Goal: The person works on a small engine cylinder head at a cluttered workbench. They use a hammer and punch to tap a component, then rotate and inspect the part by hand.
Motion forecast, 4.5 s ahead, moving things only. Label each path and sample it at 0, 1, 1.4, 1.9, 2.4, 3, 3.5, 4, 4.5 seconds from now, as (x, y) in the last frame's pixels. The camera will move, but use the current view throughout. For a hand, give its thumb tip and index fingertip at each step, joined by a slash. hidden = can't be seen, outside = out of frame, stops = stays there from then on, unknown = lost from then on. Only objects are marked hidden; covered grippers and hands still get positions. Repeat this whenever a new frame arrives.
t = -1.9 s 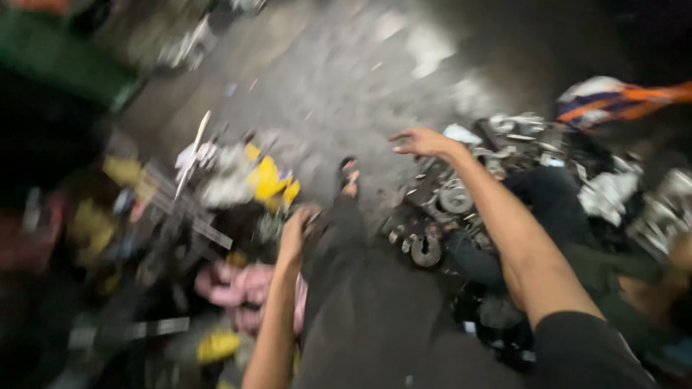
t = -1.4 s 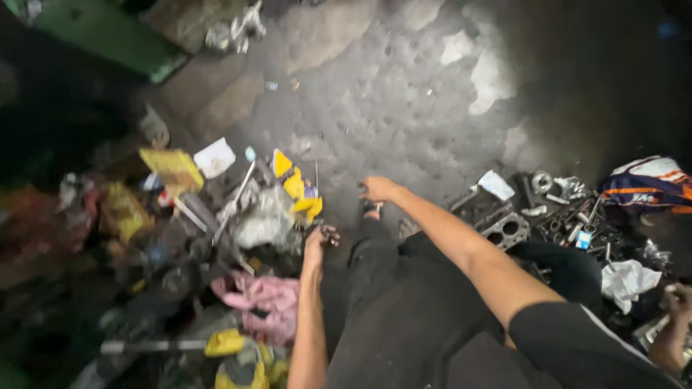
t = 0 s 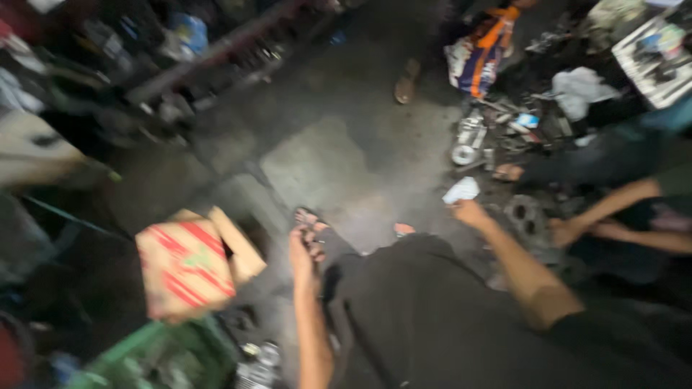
small metal sleeve: hidden (206, 95) outside hidden hidden hidden hidden outside outside
left hand: (296, 232)/(306, 229) (201, 80)/(211, 87) outside outside outside outside outside outside outside
right hand: (441, 203)/(444, 201) (345, 156)/(344, 159) outside outside outside outside outside outside outside

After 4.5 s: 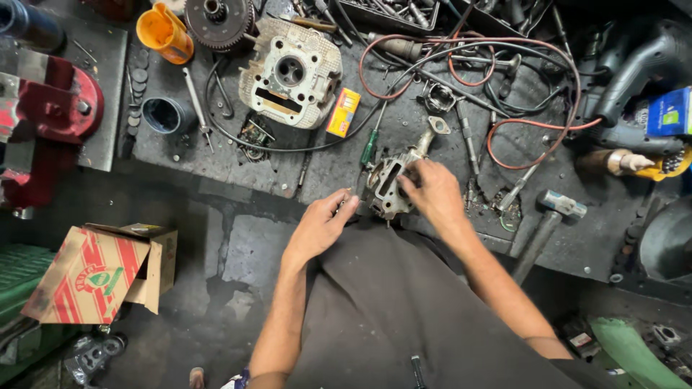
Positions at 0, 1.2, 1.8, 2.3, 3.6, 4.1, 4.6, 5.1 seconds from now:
small cylinder head with intake pipe: (394, 184) (398, 186) (393, 185) (390, 182) (379, 210) stops
small metal sleeve: (341, 203) hidden (359, 173) hidden (354, 199) (355, 193) hidden hidden
left hand: (357, 200)/(350, 205) (341, 193)/(339, 210) (385, 186)/(360, 183) (394, 211)/(391, 201) (380, 220)/(358, 184) (377, 203)/(366, 182) (383, 200)/(375, 185) (386, 200)/(364, 194)
right hand: (400, 180)/(412, 170) (534, 145)/(541, 136) (410, 190)/(416, 181) (407, 191)/(408, 185) (405, 209)/(390, 203) (417, 211)/(416, 203) (395, 200)/(399, 190) (394, 199)/(397, 191)

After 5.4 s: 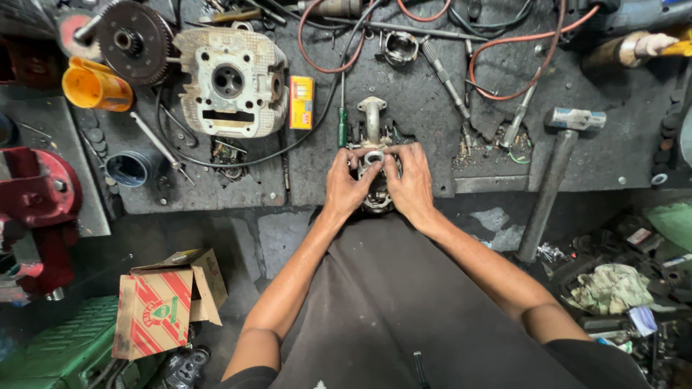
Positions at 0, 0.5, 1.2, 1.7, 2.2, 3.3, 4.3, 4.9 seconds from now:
small metal sleeve: hidden hidden (346, 156) (353, 182) hidden hidden hidden hidden
left hand: (379, 163)/(355, 165) (382, 165)/(358, 167) (321, 151)/(343, 163) (314, 159)/(340, 187) (305, 238)/(294, 247) (318, 227)/(310, 202) (317, 220)/(320, 203) (331, 210)/(332, 193)
right hand: (388, 159)/(389, 153) (391, 160)/(393, 157) (393, 170)/(390, 161) (362, 187)/(362, 179) (442, 234)/(442, 223) (391, 159)/(379, 150) (388, 158)/(386, 150) (383, 159)/(380, 143)

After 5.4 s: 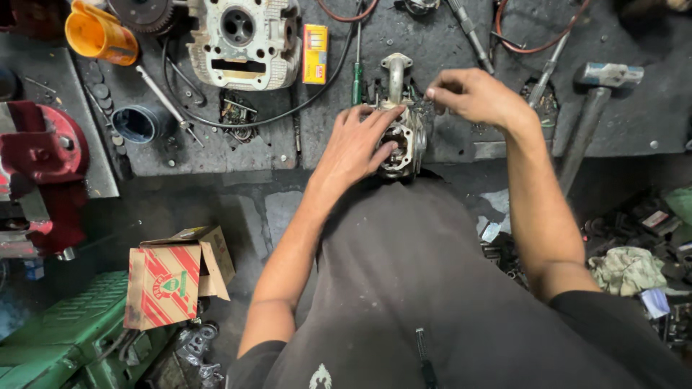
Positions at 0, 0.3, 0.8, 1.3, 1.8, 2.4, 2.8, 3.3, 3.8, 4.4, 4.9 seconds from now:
left hand: (394, 145)/(401, 103) (383, 140)/(416, 104) (380, 139)/(411, 89) (383, 129)/(414, 87) (392, 137)/(400, 107) (391, 136)/(401, 108) (391, 138)/(401, 106) (390, 136)/(403, 104) (387, 140)/(389, 110) (384, 132)/(387, 115) (384, 137)/(376, 101)
right hand: (430, 95)/(430, 95) (441, 119)/(434, 120) (437, 123)/(430, 123) (414, 123)/(420, 102) (400, 145)/(402, 101) (428, 111)/(426, 98) (413, 117)/(410, 106) (413, 112)/(411, 106) (423, 112)/(419, 104) (426, 99)/(426, 91) (474, 55)/(486, 38)

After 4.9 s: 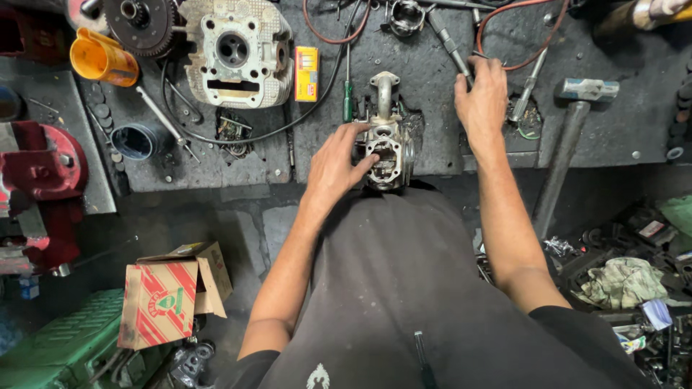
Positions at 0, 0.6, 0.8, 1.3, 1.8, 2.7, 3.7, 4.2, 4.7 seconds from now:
long-handled steel hammer: (566, 148) (566, 148) (566, 148) (569, 129) (569, 128) (521, 103) (499, 93) (502, 98) (473, 63)
steel punch: (449, 45) (456, 48) (380, 68) (378, 81) (386, 85) (388, 78) (387, 85) stops
left hand: (376, 157)/(367, 123) (373, 104)/(375, 87) (349, 50)/(365, 37) (359, 61)/(387, 60) (375, 79)/(400, 76) (416, 83)/(397, 97) (417, 89)/(401, 99) stops
right hand: (461, 78)/(470, 62) (464, 71)/(451, 82) (463, 100)/(441, 81) (552, 120)/(582, 118) (559, 109)/(592, 106) (449, 0)/(423, 41) outside/(429, 35) outside/(438, 17) outside/(441, 23)

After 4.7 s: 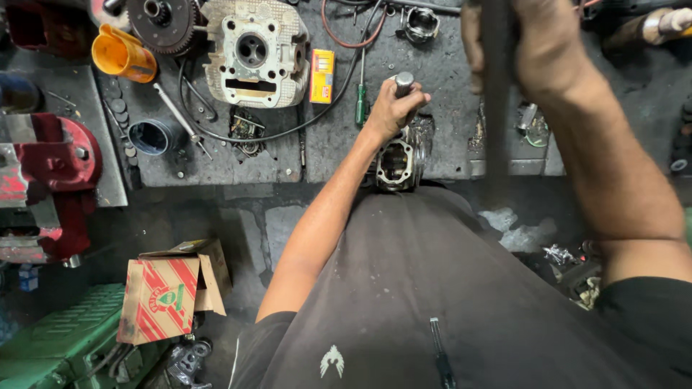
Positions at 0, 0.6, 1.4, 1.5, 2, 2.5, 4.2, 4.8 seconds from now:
long-handled steel hammer: (497, 70) (524, 78) (505, 70) (496, 133) (484, 56) (521, 122) (484, 65) (542, 94)
right hand: outside/(464, 31) outside/(504, 15) outside/(475, 37) (425, 69)/(440, 104) outside/(507, 0) (479, 28)/(465, 65) outside outside/(543, 5)

